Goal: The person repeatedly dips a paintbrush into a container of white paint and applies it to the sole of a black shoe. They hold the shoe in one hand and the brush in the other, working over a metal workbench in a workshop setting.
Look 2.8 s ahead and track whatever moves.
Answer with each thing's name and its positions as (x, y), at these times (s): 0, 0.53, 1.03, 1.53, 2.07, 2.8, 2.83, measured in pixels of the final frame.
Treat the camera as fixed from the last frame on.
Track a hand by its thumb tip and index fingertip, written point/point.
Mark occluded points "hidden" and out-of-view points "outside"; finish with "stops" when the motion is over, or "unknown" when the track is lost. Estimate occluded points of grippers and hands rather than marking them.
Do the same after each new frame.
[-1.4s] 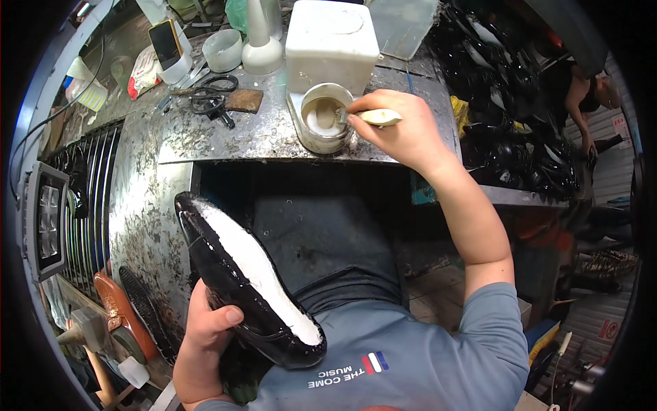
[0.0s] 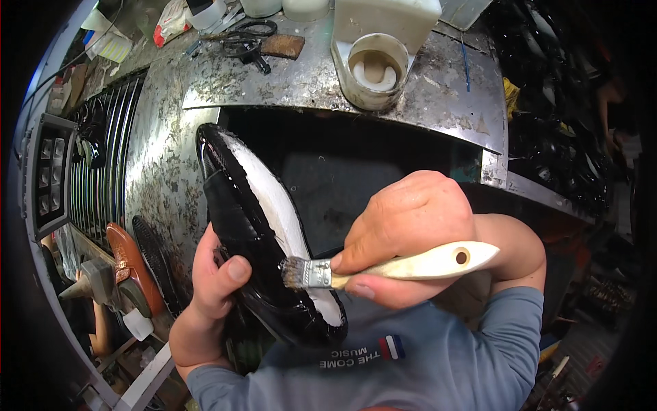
black shoe with white sole: (267, 234) (264, 232) (296, 247) (297, 253) (262, 290) (221, 210) (206, 206)
paintbrush with pale handle: (388, 268) (407, 312) (419, 318) (404, 292) (353, 248) (425, 171) (421, 169)
left hand: (241, 263)/(255, 207) (228, 233)/(254, 201) (253, 212)/(299, 199) (285, 215)/(340, 209) (298, 216)/(353, 217) (182, 222)/(217, 184) (174, 221)/(199, 180)
right hand: (353, 280)/(344, 264) (368, 322)/(360, 311) (376, 325)/(362, 319) (356, 304)/(341, 302) (351, 288)/(343, 281) (428, 199)/(397, 163) (433, 198)/(402, 161)

